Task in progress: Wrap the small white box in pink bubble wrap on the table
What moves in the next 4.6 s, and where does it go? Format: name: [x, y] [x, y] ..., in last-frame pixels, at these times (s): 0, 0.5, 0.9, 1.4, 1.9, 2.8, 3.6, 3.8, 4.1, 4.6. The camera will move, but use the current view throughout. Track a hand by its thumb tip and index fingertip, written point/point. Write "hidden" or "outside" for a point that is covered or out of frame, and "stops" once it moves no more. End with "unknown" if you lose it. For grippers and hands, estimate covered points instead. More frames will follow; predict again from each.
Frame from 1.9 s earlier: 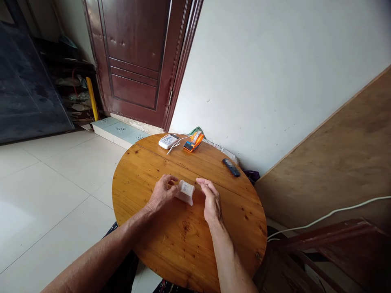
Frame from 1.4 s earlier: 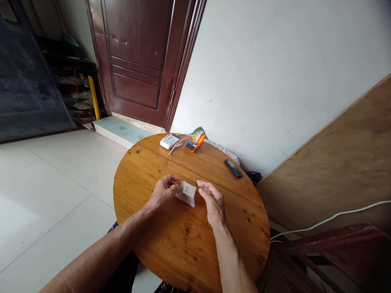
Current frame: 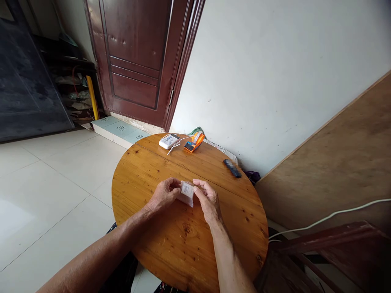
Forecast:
left hand: [177, 191]/[182, 186] [182, 191]/[185, 184] [184, 194]/[188, 190] [184, 194]/[188, 190] [184, 193]/[188, 189] [185, 193]/[188, 190] [185, 193]/[187, 190] [184, 193]/[187, 191] [179, 189]/[182, 187] [176, 186]/[179, 186]
right hand: [194, 187]/[193, 183] [192, 180]/[191, 180] [193, 180]/[191, 183] [193, 186]/[191, 189] [193, 190]/[188, 192] [193, 191]/[188, 187] [195, 191]/[189, 191] [199, 189]/[194, 191] [202, 188]/[199, 186] [194, 192]/[192, 183]

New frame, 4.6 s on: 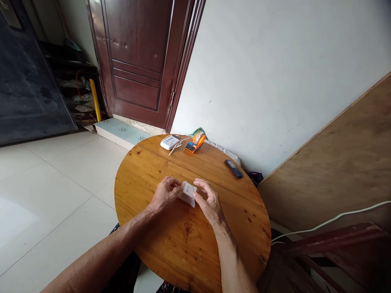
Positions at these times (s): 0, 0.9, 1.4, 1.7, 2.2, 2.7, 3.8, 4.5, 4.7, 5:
left hand: [177, 187]/[181, 187] [181, 189]/[183, 188] [183, 192]/[185, 187] [185, 195]/[187, 187] stops
right hand: [195, 193]/[194, 184] [193, 191]/[192, 184] [198, 186]/[195, 184] [198, 184]/[197, 181] [194, 177]/[195, 172] [197, 189]/[191, 186] [197, 185]/[190, 185] [196, 189]/[191, 189] [195, 189]/[190, 190] [200, 188]/[195, 187]

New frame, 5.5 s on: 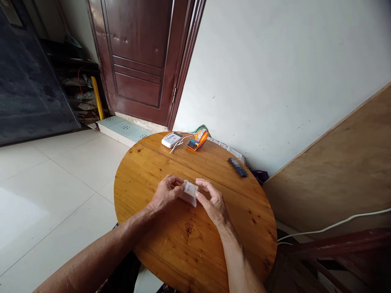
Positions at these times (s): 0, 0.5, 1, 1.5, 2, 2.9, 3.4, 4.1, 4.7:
pink bubble wrap sheet: [190, 193] [190, 193] [191, 192] [194, 193] [192, 197] [199, 192] [195, 189] [197, 189] [189, 204]
left hand: [180, 188]/[184, 185] [180, 189]/[184, 187] [182, 190]/[184, 183] [192, 192]/[187, 175] [185, 191]/[190, 180] [188, 194]/[186, 183] [169, 181]/[174, 172] [178, 193]/[191, 182] [181, 244]/[180, 250]
right hand: [197, 192]/[196, 183] [196, 189]/[194, 182] [197, 180]/[195, 182] [204, 162]/[202, 163] [214, 171]/[214, 171] [212, 188]/[210, 187] [216, 190]/[214, 187] stops

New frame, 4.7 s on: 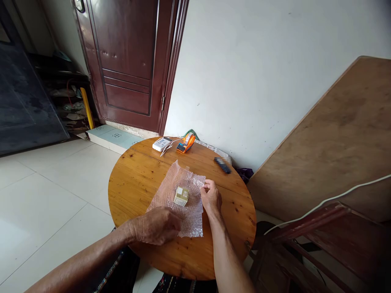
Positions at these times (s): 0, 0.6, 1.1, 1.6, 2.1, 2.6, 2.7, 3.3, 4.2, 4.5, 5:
small white and gold box: [181, 196] [181, 196] [217, 192] [224, 197] [224, 197] [224, 197] [224, 197] [224, 197] [193, 185] [182, 187] [182, 188]
left hand: [172, 234]/[173, 239] [184, 239]/[184, 230] [185, 241]/[184, 230] [185, 233]/[184, 227] [184, 205]/[183, 186] [186, 228]/[188, 203] [183, 231]/[184, 205] [179, 205]/[177, 187] [170, 195]/[171, 177] [170, 194]/[173, 179] [169, 194]/[172, 182]
right hand: [203, 187]/[202, 182] [197, 184]/[197, 179] [215, 193]/[218, 186] [192, 196]/[190, 187] [190, 191]/[189, 183] [195, 190]/[191, 182] [195, 191]/[191, 182] [197, 191]/[192, 182] [195, 192]/[197, 180] [185, 195]/[184, 179] [185, 195]/[185, 180]

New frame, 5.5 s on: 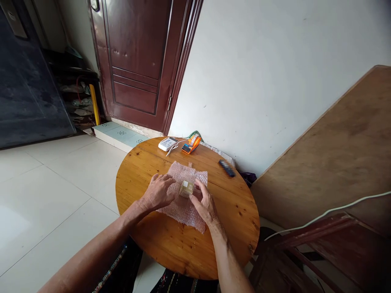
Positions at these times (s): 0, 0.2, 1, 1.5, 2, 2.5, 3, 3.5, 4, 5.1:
pink bubble wrap sheet: [185, 196] [185, 196] [184, 196] [188, 186] [189, 183] [189, 183] [189, 189] [190, 189] [189, 188] [192, 194]
left hand: [173, 194]/[176, 185] [170, 219]/[176, 209] [170, 215]/[171, 216] [178, 193]/[179, 196] [183, 183]/[184, 180] [184, 186]/[185, 186] [181, 189]/[183, 190] stops
right hand: [192, 195]/[194, 179] [196, 192]/[197, 180] [192, 196]/[190, 183] [204, 190]/[199, 181] [197, 192]/[197, 185] [196, 192]/[195, 194] [195, 196]/[197, 199] [195, 197]/[197, 202] [197, 195]/[200, 200] [195, 193]/[194, 198]

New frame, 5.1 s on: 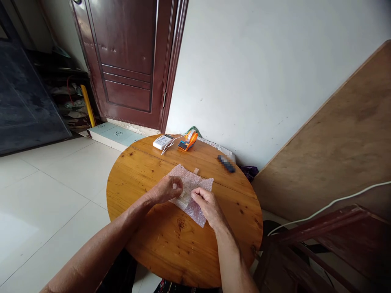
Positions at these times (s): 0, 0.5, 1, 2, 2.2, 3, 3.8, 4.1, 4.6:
pink bubble wrap sheet: [190, 193] [191, 193] [188, 185] [183, 184] [181, 182] [193, 185] [196, 192] [192, 191] [192, 191]
left hand: [179, 190]/[181, 192] [179, 190]/[182, 192] [181, 190]/[183, 191] [165, 188]/[164, 184] [164, 188]/[167, 185] [180, 202]/[181, 203] [179, 200]/[184, 196] [181, 204]/[184, 200] [182, 203]/[186, 202]
right hand: [192, 192]/[191, 198] [192, 191]/[190, 195] [188, 194]/[183, 196] [179, 198]/[176, 191] [180, 198]/[179, 191] [187, 202]/[183, 189] [200, 203]/[208, 192] [203, 201]/[209, 190] [195, 199]/[202, 187]

